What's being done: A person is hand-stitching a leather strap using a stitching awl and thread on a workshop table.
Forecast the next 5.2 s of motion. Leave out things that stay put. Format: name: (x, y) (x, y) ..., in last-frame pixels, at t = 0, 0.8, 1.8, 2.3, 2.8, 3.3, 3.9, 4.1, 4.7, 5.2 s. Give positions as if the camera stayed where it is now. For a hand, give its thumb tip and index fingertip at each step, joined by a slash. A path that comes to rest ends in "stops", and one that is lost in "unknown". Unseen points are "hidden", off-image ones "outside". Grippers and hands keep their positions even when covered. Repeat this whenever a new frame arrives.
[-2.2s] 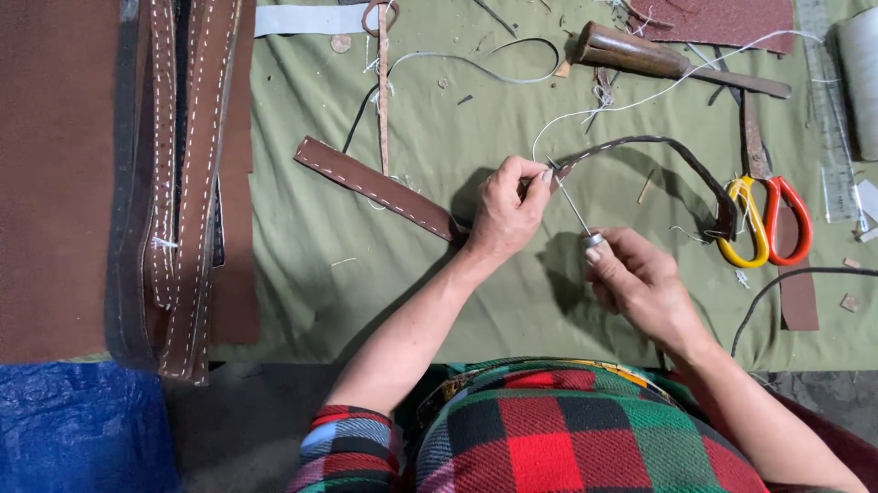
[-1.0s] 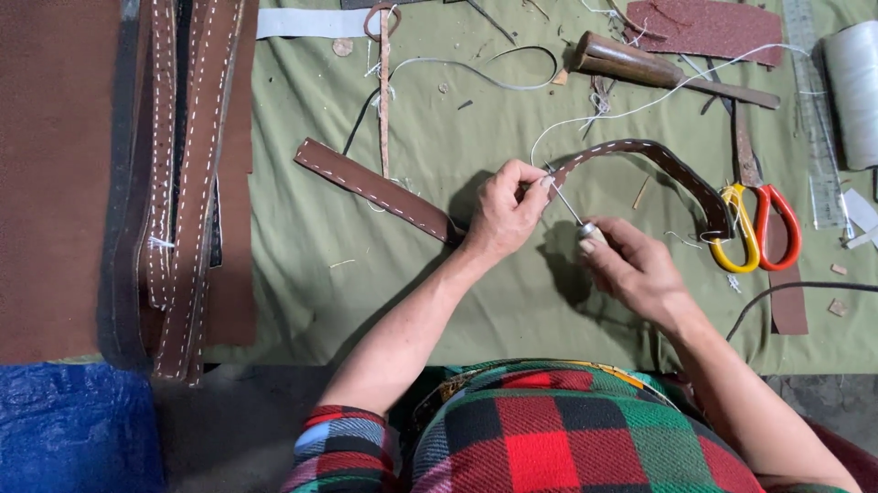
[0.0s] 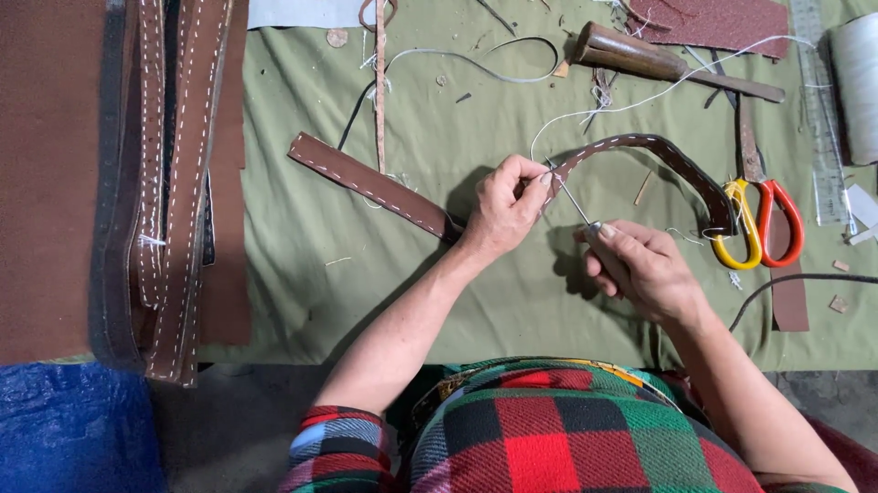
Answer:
brown leather strap with white stitching: (558, 177) (557, 176) (559, 177) (557, 177) (559, 179) (557, 179) (548, 154) (550, 151) stops
stitching awl with wooden handle: (594, 230) (596, 226) (597, 222) (598, 234) (600, 233) (602, 234) (593, 204) (604, 203) (602, 205) (598, 194)
left hand: (543, 178)/(544, 176) (545, 179)/(547, 176) (545, 179)/(546, 177) (544, 178)/(545, 176) (546, 181)/(548, 178) (544, 179)/(547, 176) (538, 140)/(542, 142) stops
right hand: (602, 227)/(591, 249) (595, 234)/(600, 219) (584, 238)/(605, 210) (591, 243)/(595, 226) (602, 232)/(586, 229) (600, 237)/(593, 236) (585, 220)/(593, 200) (603, 210)/(596, 204) (600, 213)/(596, 208) (594, 207)/(595, 194)

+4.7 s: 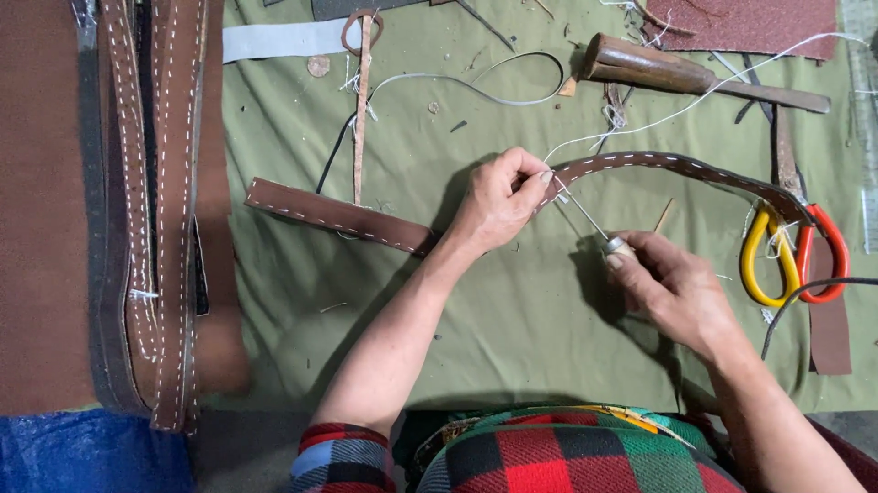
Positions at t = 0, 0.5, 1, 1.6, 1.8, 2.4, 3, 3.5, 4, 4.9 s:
stitching awl with wooden handle: (615, 246) (610, 233) (620, 244) (617, 236) (623, 241) (618, 232) (613, 225) (611, 221) (593, 204) hidden
right hand: (612, 257)/(608, 248) (605, 249)/(607, 231) (617, 263)/(620, 241) (611, 255)/(619, 234) (619, 257)/(623, 238) (615, 249)/(619, 230) (609, 244)/(616, 222) (612, 238)/(604, 217) (587, 220)/(587, 200) unknown

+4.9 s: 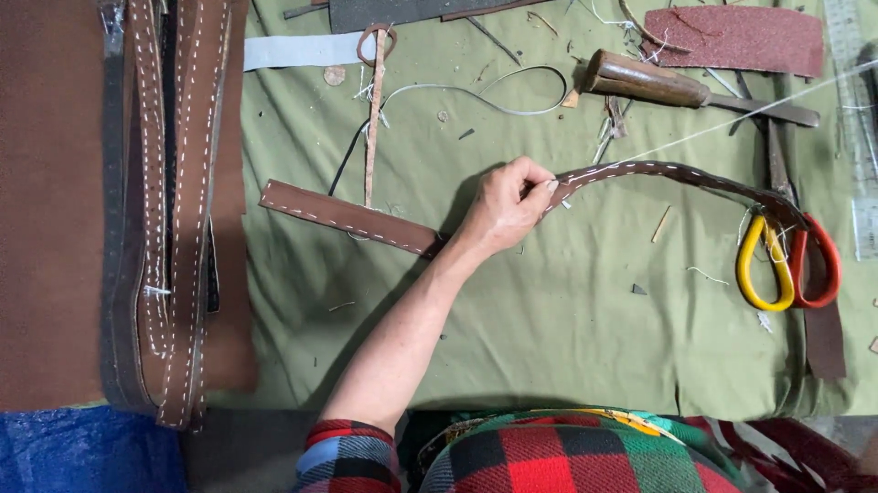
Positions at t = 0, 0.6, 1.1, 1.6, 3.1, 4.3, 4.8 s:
brown leather strap with white stitching: (560, 190) (562, 192) (560, 192) (554, 202) (562, 206) (565, 229) (571, 263)
stitching awl with wooden handle: hidden hidden hidden (594, 158) (654, 155) (564, 203) (564, 203)
white stitching thread: hidden hidden (638, 261) (604, 269) (621, 269) (608, 258) (703, 230)
left hand: (546, 187)/(552, 185) (546, 187)/(551, 183) (549, 189)/(551, 192) (548, 193)/(552, 185) (548, 198)/(549, 204) (558, 215)/(562, 219) (562, 246)/(569, 236)

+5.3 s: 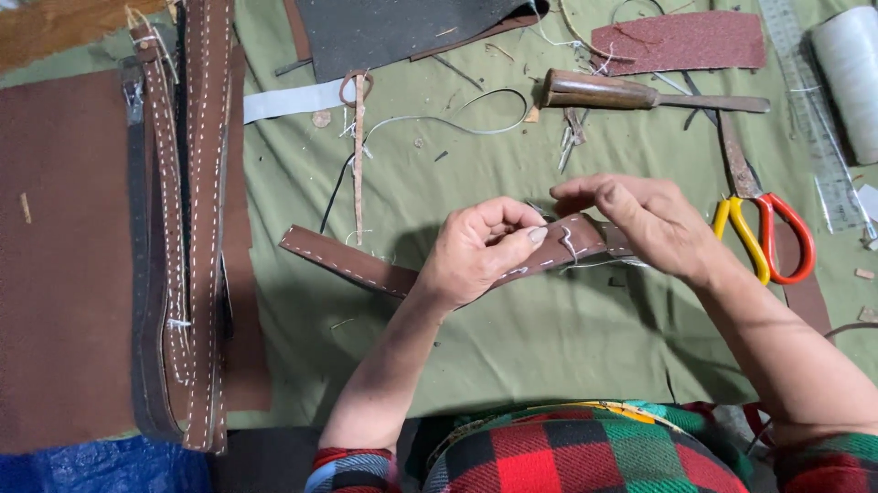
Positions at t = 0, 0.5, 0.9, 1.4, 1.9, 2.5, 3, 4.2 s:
brown leather strap with white stitching: (556, 246) (557, 253) (564, 248) (560, 242) (573, 220) (567, 216) (571, 212) (561, 202)
white stitching thread: (610, 262) (674, 223) (685, 219) (691, 192) (682, 185) (672, 185) (666, 179) (650, 164)
left hand: (534, 236)/(539, 227) (544, 238)/(548, 230) (548, 238)/(551, 244) (546, 233)/(550, 245) (554, 205)/(559, 219) (557, 195)/(561, 205) (568, 212)/(562, 205) (561, 208)/(560, 206)
right hand: (598, 187)/(558, 195) (564, 208)/(556, 243) (570, 205)/(564, 238) (566, 194)/(543, 197) (574, 171)/(544, 182) (570, 167)/(544, 183) (572, 169)/(544, 185) (564, 154)/(547, 180)

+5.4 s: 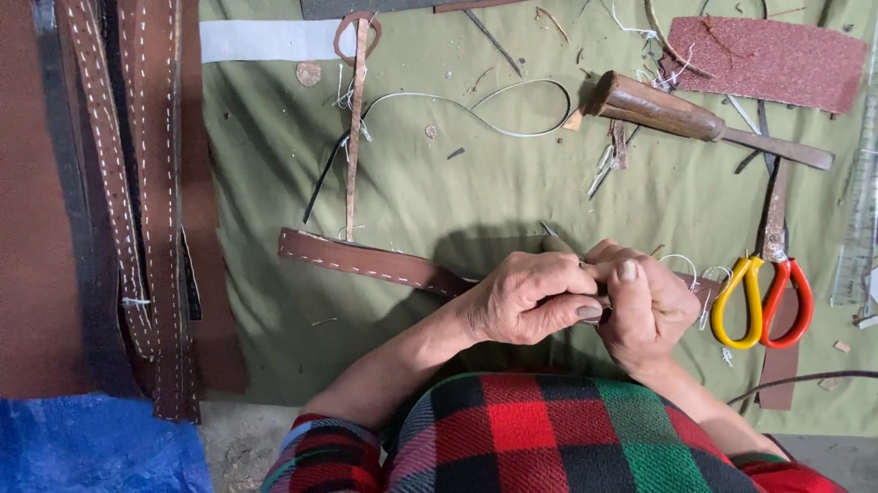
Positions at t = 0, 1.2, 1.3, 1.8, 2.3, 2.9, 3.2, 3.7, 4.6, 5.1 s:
brown leather strap with white stitching: (593, 310) (570, 314) (576, 319) (579, 329) (577, 322) (570, 304) (569, 311) (570, 308) (568, 300) (561, 296)
white stitching thread: (691, 274) (706, 325) (706, 331) (705, 350) (695, 332) (700, 333) (617, 400) (630, 375) (649, 369) (645, 397)
left hand: (592, 305)/(595, 296) (560, 323)/(559, 306) (563, 326)/(563, 311) (570, 332)/(568, 319) (570, 343)/(570, 332) (561, 310)/(560, 299) (554, 304)/(551, 301) (556, 296)/(554, 288) (551, 290)/(549, 282) (545, 289)/(542, 279)
right hand: (621, 256)/(588, 281) (594, 335)/(544, 287) (586, 329)/(546, 286) (554, 328)/(545, 310) (551, 315)/(550, 295) (575, 287)/(559, 270) (610, 317)/(618, 290) (609, 288)/(609, 283) (633, 283)/(609, 284) (569, 288)/(548, 280)

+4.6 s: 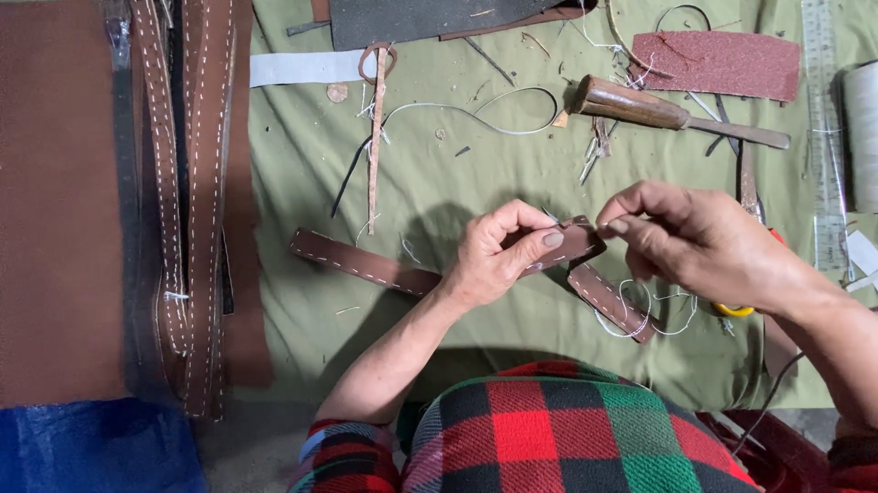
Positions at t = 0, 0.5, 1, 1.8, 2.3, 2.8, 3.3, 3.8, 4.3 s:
brown leather strap with white stitching: (569, 245) (563, 243) (565, 243) (551, 235) (563, 256) (566, 263) (549, 228) (541, 228) (539, 230)
white stitching thread: (648, 301) (642, 301) (642, 300) (622, 324) (638, 299) (604, 225) (563, 129) (571, 148) (576, 159)
left hand: (554, 236)/(552, 234) (549, 235)/(546, 233) (552, 236)/(547, 230) (543, 227)/(543, 228) (558, 251)/(555, 239) (568, 269)/(566, 261) (535, 221)/(533, 220) (526, 215)/(525, 215) (524, 212)/(522, 217)
right hand: (624, 226)/(604, 233) (568, 219)/(550, 215) (553, 209)/(539, 209) (597, 252)/(567, 219) (563, 231)/(553, 214) (571, 125)/(570, 118) (574, 165)/(578, 174) (537, 259)/(531, 282) (536, 270)/(551, 276)

